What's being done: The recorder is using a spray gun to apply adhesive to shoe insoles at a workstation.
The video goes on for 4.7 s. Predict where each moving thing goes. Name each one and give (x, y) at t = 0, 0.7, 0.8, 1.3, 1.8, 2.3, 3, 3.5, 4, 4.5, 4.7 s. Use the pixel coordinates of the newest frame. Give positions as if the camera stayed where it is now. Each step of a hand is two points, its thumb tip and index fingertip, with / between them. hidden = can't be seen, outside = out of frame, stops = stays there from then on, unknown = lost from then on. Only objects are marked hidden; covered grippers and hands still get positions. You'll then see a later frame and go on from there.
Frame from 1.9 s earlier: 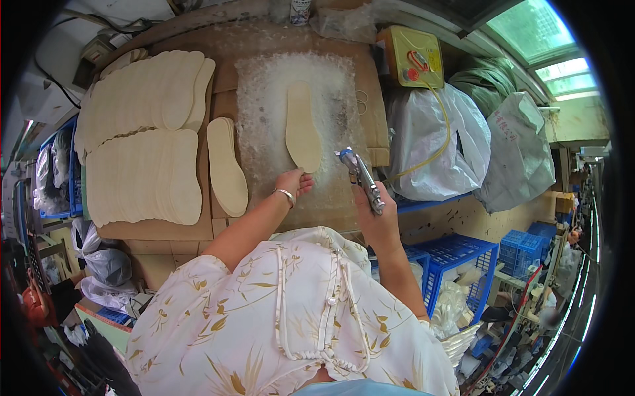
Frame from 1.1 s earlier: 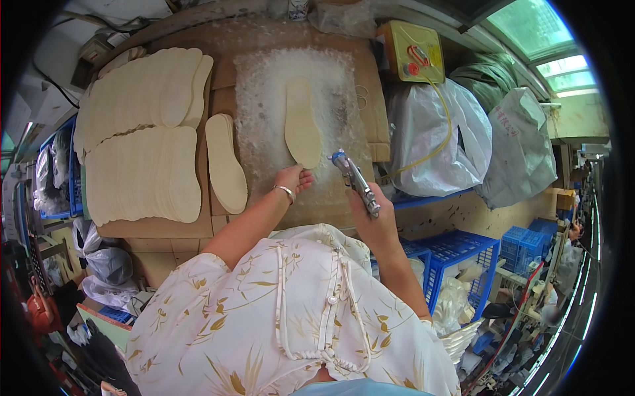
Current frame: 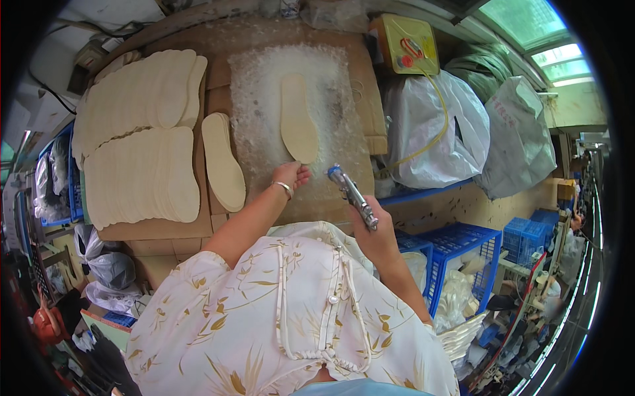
metal spray gun with blue nozzle: (353, 195) (349, 197) (354, 192) (353, 205) (360, 206) (358, 210) (355, 215) (362, 197) (368, 195) (342, 193) (337, 197)
beige shoe insole: (298, 120) (297, 120) (297, 120) (297, 119) (297, 120) (297, 120) (297, 120) (297, 119) (296, 113) (194, 77) (187, 89)
left hand: (299, 162)/(302, 164) (299, 163)/(301, 164) (299, 163)/(301, 164) (299, 163)/(301, 164) (299, 164)/(301, 165) (297, 172)/(301, 166) (297, 174)/(299, 166) (300, 161)/(302, 163) (288, 146)/(286, 142) (180, 111)/(182, 107) (174, 119)/(175, 118)
right hand: (349, 210)/(356, 207) (345, 213)/(353, 208) (349, 206)/(356, 203) (349, 220)/(356, 216) (354, 220)/(362, 218) (353, 224)/(361, 222) (350, 228)/(358, 226) (358, 211)/(362, 204) (365, 210)/(364, 205) (341, 208)/(341, 199) (336, 213)/(336, 204)

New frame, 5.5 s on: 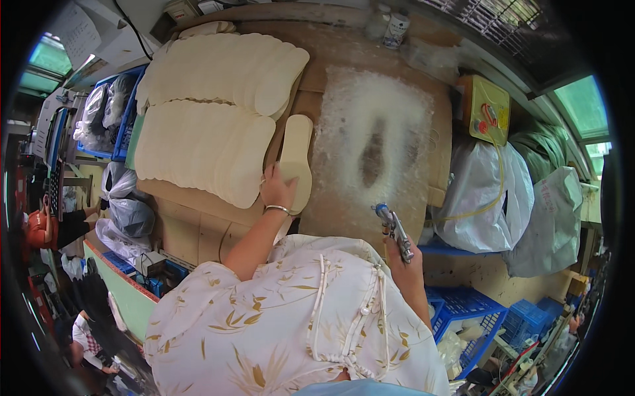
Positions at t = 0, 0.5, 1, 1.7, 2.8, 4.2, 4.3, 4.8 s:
metal spray gun with blue nozzle: (395, 231) (412, 240) (423, 241) (425, 214) (422, 219) (417, 237) (420, 237) (409, 244)
beige shoe insole: (296, 163) (358, 149) (369, 154) stops
left hand: (295, 180)/(277, 164) (339, 153)/(338, 145) (355, 175)/(350, 177) (357, 186)/(356, 190) stops
right hand: (390, 244)/(392, 235) (406, 252)/(409, 243) (416, 253)/(418, 245) (416, 226)/(419, 226) (412, 231)/(416, 229) (408, 250)/(414, 247) (410, 251)/(416, 248) (402, 257)/(409, 254)

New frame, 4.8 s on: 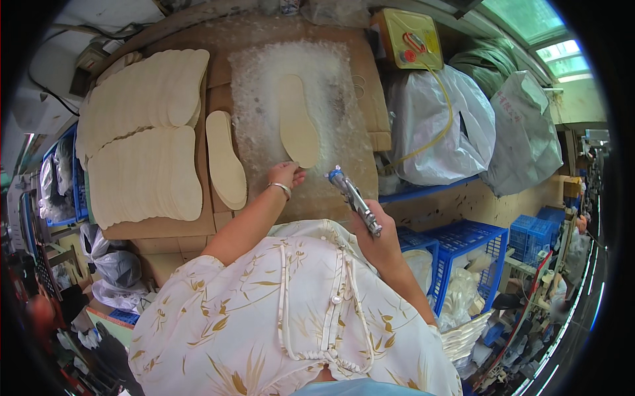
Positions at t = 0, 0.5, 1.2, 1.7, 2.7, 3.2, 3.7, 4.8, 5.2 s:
metal spray gun with blue nozzle: (354, 199) (359, 203) (357, 211) (362, 211) (357, 219) (361, 204) (370, 201) (315, 177) (320, 183)
beige shoe insole: (298, 123) (297, 122) (297, 122) (296, 122) (296, 123) (296, 123) (291, 119) (85, 186) (100, 189)
left hand: (297, 163)/(297, 164) (297, 164)/(296, 164) (296, 164)/(295, 164) (296, 165)/(297, 165) (295, 171)/(294, 164) (295, 170)/(294, 166) (294, 163)/(295, 164) (90, 220)/(89, 217) (105, 222)/(105, 219)
right hand: (351, 215)/(359, 209) (355, 219)/(362, 214) (354, 226)/(361, 220) (356, 227)/(365, 222) (351, 233)/(360, 230) (357, 217)/(364, 215) (369, 217)/(370, 208) (309, 186)/(312, 189) (316, 192)/(321, 192)

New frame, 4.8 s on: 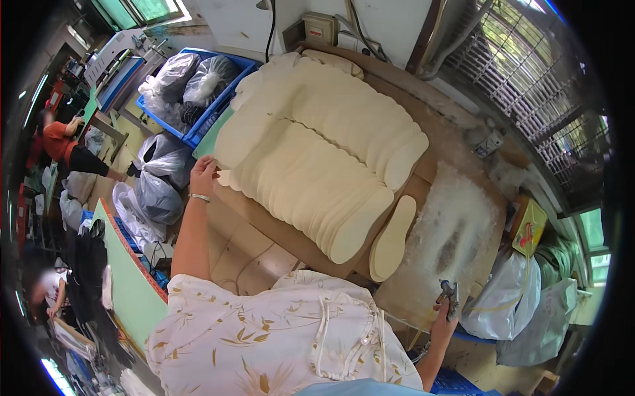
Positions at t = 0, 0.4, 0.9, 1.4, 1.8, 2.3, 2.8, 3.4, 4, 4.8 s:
metal spray gun with blue nozzle: (449, 298) (447, 303) (443, 310) (450, 318) (457, 324) (461, 331) (477, 306) stops
beige shoe insole: (241, 131) (243, 145) stops
beige shoe insole: (393, 239) (393, 239) (393, 239) (391, 238) (415, 244) (443, 250) stops
left hand: (214, 162)/(215, 158) (218, 173)/(219, 171) (244, 171)/(239, 166) (384, 252)/(375, 233) (404, 246)/(401, 239) (429, 259)/(425, 256) (425, 278)/(422, 280) stops
right hand: (444, 302)/(439, 303) (443, 307)/(440, 308) (439, 312)/(433, 314) (445, 323)/(442, 324) (453, 331)/(451, 328) (457, 336)/(455, 334) (471, 312)/(471, 311) (476, 313)/(474, 313) (473, 317)/(473, 315) (471, 317)/(470, 317)

